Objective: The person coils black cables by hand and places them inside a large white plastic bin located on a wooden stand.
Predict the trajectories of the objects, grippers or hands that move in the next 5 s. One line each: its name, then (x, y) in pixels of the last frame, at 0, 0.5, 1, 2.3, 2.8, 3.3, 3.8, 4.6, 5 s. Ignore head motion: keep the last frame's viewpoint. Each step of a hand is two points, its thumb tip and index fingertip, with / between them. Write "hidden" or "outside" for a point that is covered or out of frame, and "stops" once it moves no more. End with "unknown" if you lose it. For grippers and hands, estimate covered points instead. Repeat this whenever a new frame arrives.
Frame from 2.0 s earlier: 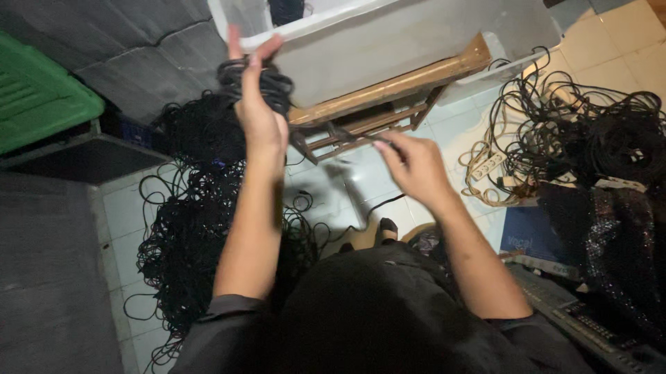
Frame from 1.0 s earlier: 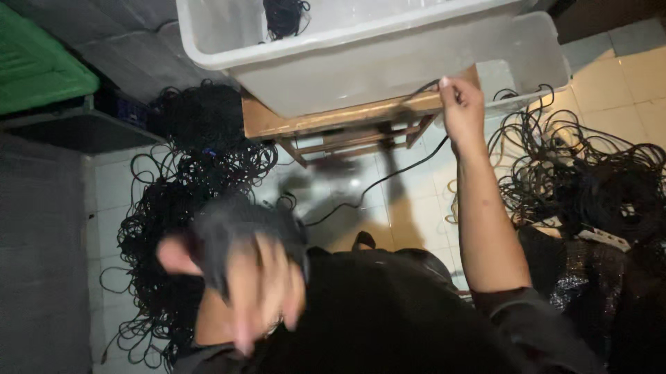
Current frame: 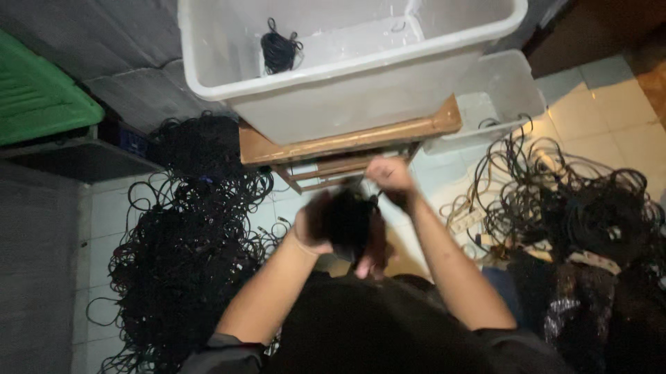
coiled black cable: (350, 220) (307, 182) (373, 232) (308, 163) (333, 200) (331, 159) (302, 173) (317, 182) (297, 177)
left hand: (321, 178)/(371, 211) (342, 165)/(329, 181) (379, 243)/(387, 262) (253, 146)/(345, 105) (366, 208)/(356, 228) (315, 152)/(361, 112) (346, 162)/(326, 191) (341, 205)/(339, 199) (317, 186)/(324, 179)
right hand: (367, 172)/(367, 174) (380, 166)/(390, 169) (364, 169)/(375, 172) (337, 217)/(338, 221) (374, 173)/(378, 168) (339, 215)/(336, 209) (359, 203)/(345, 199) (368, 176)/(350, 200) (388, 182)/(353, 187)

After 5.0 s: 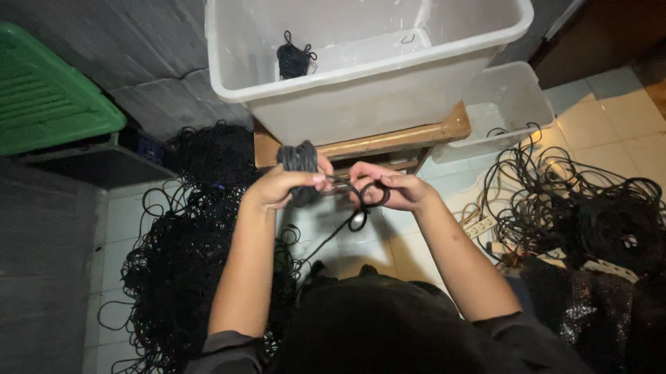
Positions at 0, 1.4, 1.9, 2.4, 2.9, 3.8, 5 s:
coiled black cable: (301, 170) (263, 157) (254, 159) (244, 144) (264, 144) (280, 165) (308, 190)
left hand: (319, 179)/(327, 173) (248, 124)/(259, 124) (238, 126)/(255, 126) (216, 117)/(237, 114) (243, 122)/(263, 110) (282, 152)/(297, 143) (330, 201)/(338, 195)
right hand: (387, 176)/(354, 181) (333, 181)/(337, 177) (357, 170)/(355, 193) (379, 157)/(361, 177) (381, 159)/(372, 170) (371, 176)/(376, 191) (391, 162)/(388, 183)

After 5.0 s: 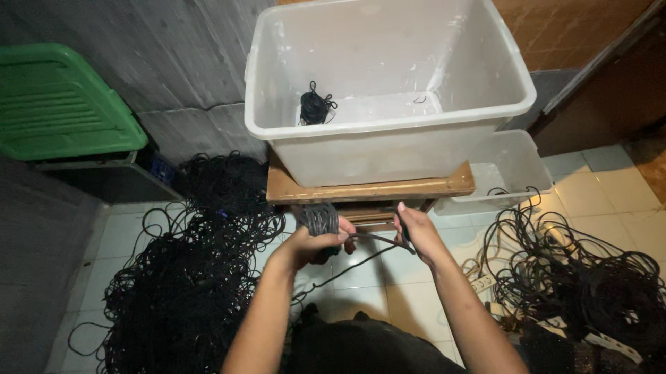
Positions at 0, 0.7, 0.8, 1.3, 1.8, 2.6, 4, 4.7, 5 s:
coiled black cable: (319, 226) (334, 239) (307, 202) (298, 187) (378, 258) (315, 200) (330, 208) (336, 207) (270, 194)
left hand: (343, 240)/(350, 235) (315, 233)/(360, 230) (277, 188)/(321, 167) (328, 180)/(322, 165) (380, 273)/(397, 294) (358, 205)/(342, 206) (358, 193)/(348, 216) (338, 234)/(363, 220) (260, 222)/(294, 214)
right hand: (402, 206)/(397, 225) (387, 198)/(382, 216) (381, 206)/(377, 227) (394, 242)/(381, 236) (370, 228)/(364, 221) (394, 248)/(386, 237) (385, 243)/(370, 226) (387, 209)/(378, 203) (388, 216)/(386, 211)

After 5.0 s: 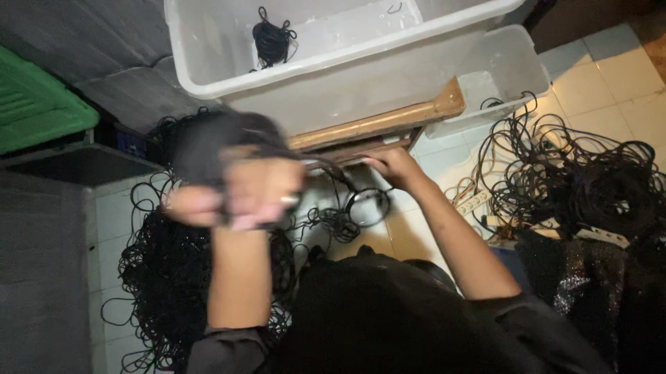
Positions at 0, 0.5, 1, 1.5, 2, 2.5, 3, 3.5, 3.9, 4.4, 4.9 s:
coiled black cable: (231, 156) (175, 150) (260, 132) (341, 203) (323, 173) (285, 139) (291, 143) (294, 147) (290, 143) (283, 147) (285, 142)
left hand: (210, 195)/(245, 183) (138, 174)/(171, 139) (251, 138)/(295, 55) (353, 191)/(364, 190) (303, 154)/(345, 158) (242, 118)/(300, 93) (264, 133)/(314, 104) (277, 149)/(315, 127) (270, 146)/(312, 132) (260, 144)/(301, 132) (267, 142)/(306, 130)
right hand: (368, 162)/(366, 157) (406, 184)/(405, 171) (332, 194)/(325, 186) (364, 186)/(357, 172) (344, 184)/(340, 180) (380, 177)/(368, 179) (370, 178)/(376, 166) (374, 182)/(366, 155) (367, 166)/(361, 155) (371, 151)/(372, 138) (374, 148)/(381, 118)

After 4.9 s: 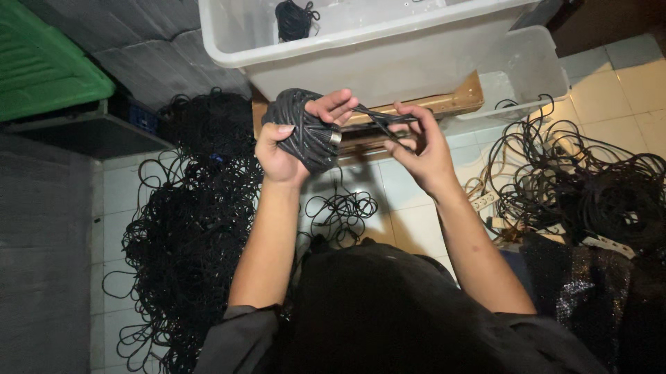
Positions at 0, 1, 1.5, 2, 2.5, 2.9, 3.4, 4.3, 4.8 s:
coiled black cable: (302, 130) (316, 130) (327, 136) (338, 154) (335, 147) (322, 141) (318, 132) (323, 142) (314, 135)
left hand: (285, 129)/(326, 119) (313, 128)/(350, 100) (363, 158)/(366, 109) (378, 184)/(387, 157) (374, 176)/(366, 173) (359, 156)/(348, 162) (348, 138)/(354, 143) (359, 162)/(351, 157) (347, 153)/(341, 154)
right hand: (390, 142)/(400, 112) (418, 124)/(432, 96) (418, 128)/(423, 115) (403, 132)/(396, 121) (394, 143)/(382, 133) (386, 159)/(379, 150) (375, 181)/(368, 171) (400, 138)/(401, 113) (458, 89)/(456, 84)

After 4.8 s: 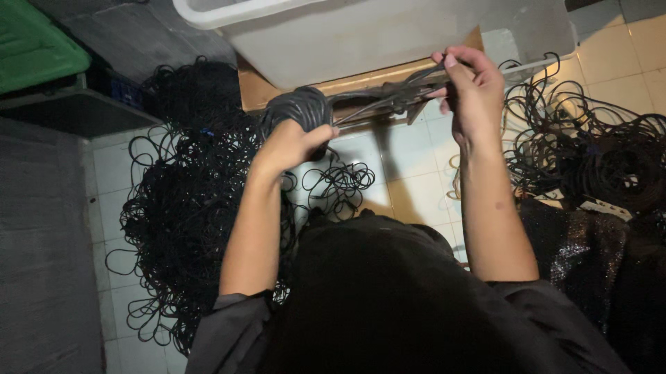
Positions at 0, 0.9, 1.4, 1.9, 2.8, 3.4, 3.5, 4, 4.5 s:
coiled black cable: (299, 114) (241, 120) (287, 116) (298, 108) (327, 119) (318, 109) (284, 87) (343, 173) (342, 159)
left hand: (335, 132)/(329, 133) (220, 88)/(232, 91) (285, 89)/(300, 97) (302, 90)/(331, 76) (320, 112)/(376, 101) (293, 87)/(361, 81) (310, 76)/(350, 80) (357, 198)/(356, 209) (344, 182)/(356, 186)
right hand: (449, 58)/(447, 52) (513, 91)/(514, 88) (445, 122)/(459, 118) (386, 93)/(378, 104) (353, 131)/(340, 115) (349, 155)/(342, 150) (345, 164)/(337, 154) (354, 146)/(348, 141) (354, 129)/(394, 132)

